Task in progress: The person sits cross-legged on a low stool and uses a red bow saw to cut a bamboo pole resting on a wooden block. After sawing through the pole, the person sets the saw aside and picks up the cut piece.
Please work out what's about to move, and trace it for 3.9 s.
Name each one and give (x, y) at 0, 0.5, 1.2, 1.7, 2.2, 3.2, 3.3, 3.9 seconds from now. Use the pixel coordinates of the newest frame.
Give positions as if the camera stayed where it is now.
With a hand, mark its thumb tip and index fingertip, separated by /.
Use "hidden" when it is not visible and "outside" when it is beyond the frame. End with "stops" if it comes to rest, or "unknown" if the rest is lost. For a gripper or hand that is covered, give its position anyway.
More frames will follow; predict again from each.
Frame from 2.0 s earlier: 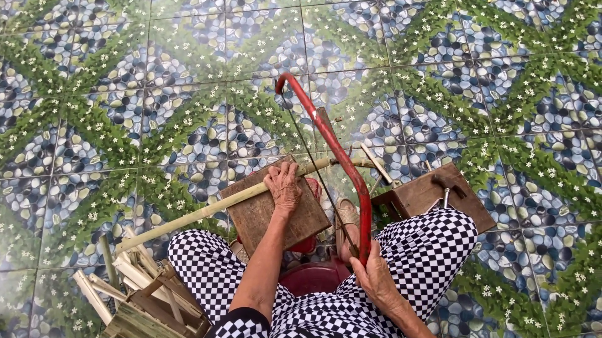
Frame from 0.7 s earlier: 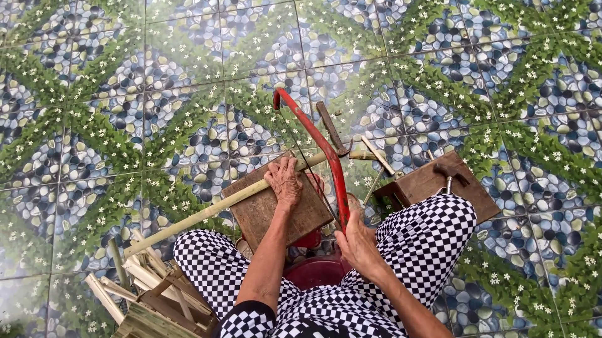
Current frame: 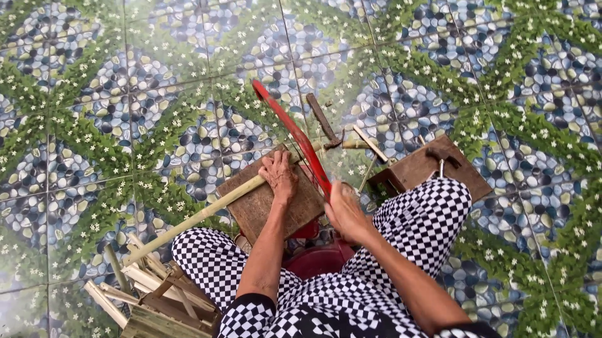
red bow saw: (297, 136) (296, 135) (295, 133) (296, 132) (312, 140) (374, 123) (388, 124) (463, 140)
right hand: (326, 207)/(330, 198) (324, 201)/(325, 190) (320, 198)/(322, 187) (321, 194)/(324, 181) (337, 209)/(340, 198) (370, 200)/(379, 195) (387, 196)/(394, 195) (457, 229)/(466, 216)

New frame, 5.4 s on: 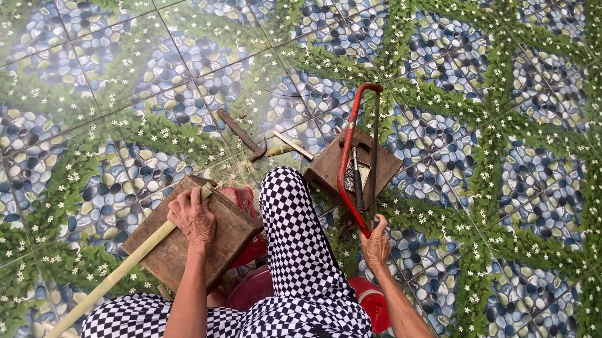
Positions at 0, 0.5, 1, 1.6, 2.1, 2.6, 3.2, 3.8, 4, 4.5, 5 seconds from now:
red bow saw: (357, 158) (352, 155) (353, 156) (353, 159) (349, 170) stops
long bamboo pole: (129, 263) (123, 268) (123, 268) (116, 274) (120, 275) (117, 278) (138, 219) (99, 221) (63, 282) (119, 293) hidden
short flat bamboo piece: hidden hidden hidden hidden hidden hidden (173, 222) (173, 222) (173, 222) (180, 217) (154, 247)
left hand: (207, 199)/(201, 191) (207, 198)/(200, 190) (207, 201)/(199, 190) (205, 204)/(198, 189) (204, 203)/(197, 189) (202, 208)/(190, 189) (203, 207)/(189, 189) (164, 197)/(157, 182) (106, 216)/(85, 203) (125, 279)/(113, 277) (109, 299)/(97, 299)
right hand: (359, 234)/(377, 219) (356, 233)/(375, 215) (367, 238)/(376, 227) (366, 243)/(384, 221) (234, 189)/(223, 184) (201, 196)/(206, 190) (224, 173)/(225, 174) (221, 154)/(220, 159) (211, 184)/(205, 172) (217, 197)/(217, 188) (192, 211)/(191, 200)

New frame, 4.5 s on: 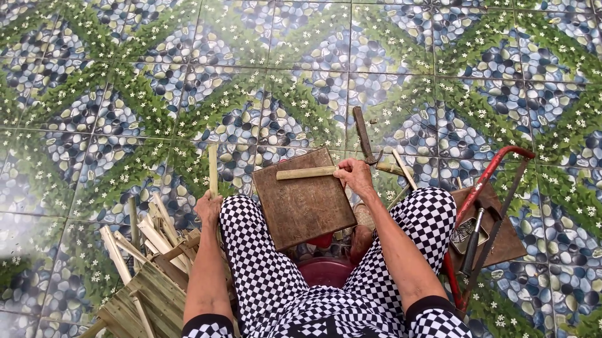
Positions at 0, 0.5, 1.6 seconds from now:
short flat bamboo piece: (307, 173) (304, 183) (314, 192)
left hand: (223, 195)/(215, 188) (210, 202)/(203, 197) (266, 183)/(264, 184)
right hand: (333, 174)/(336, 167) (329, 174)/(330, 164) (329, 180)/(325, 184)

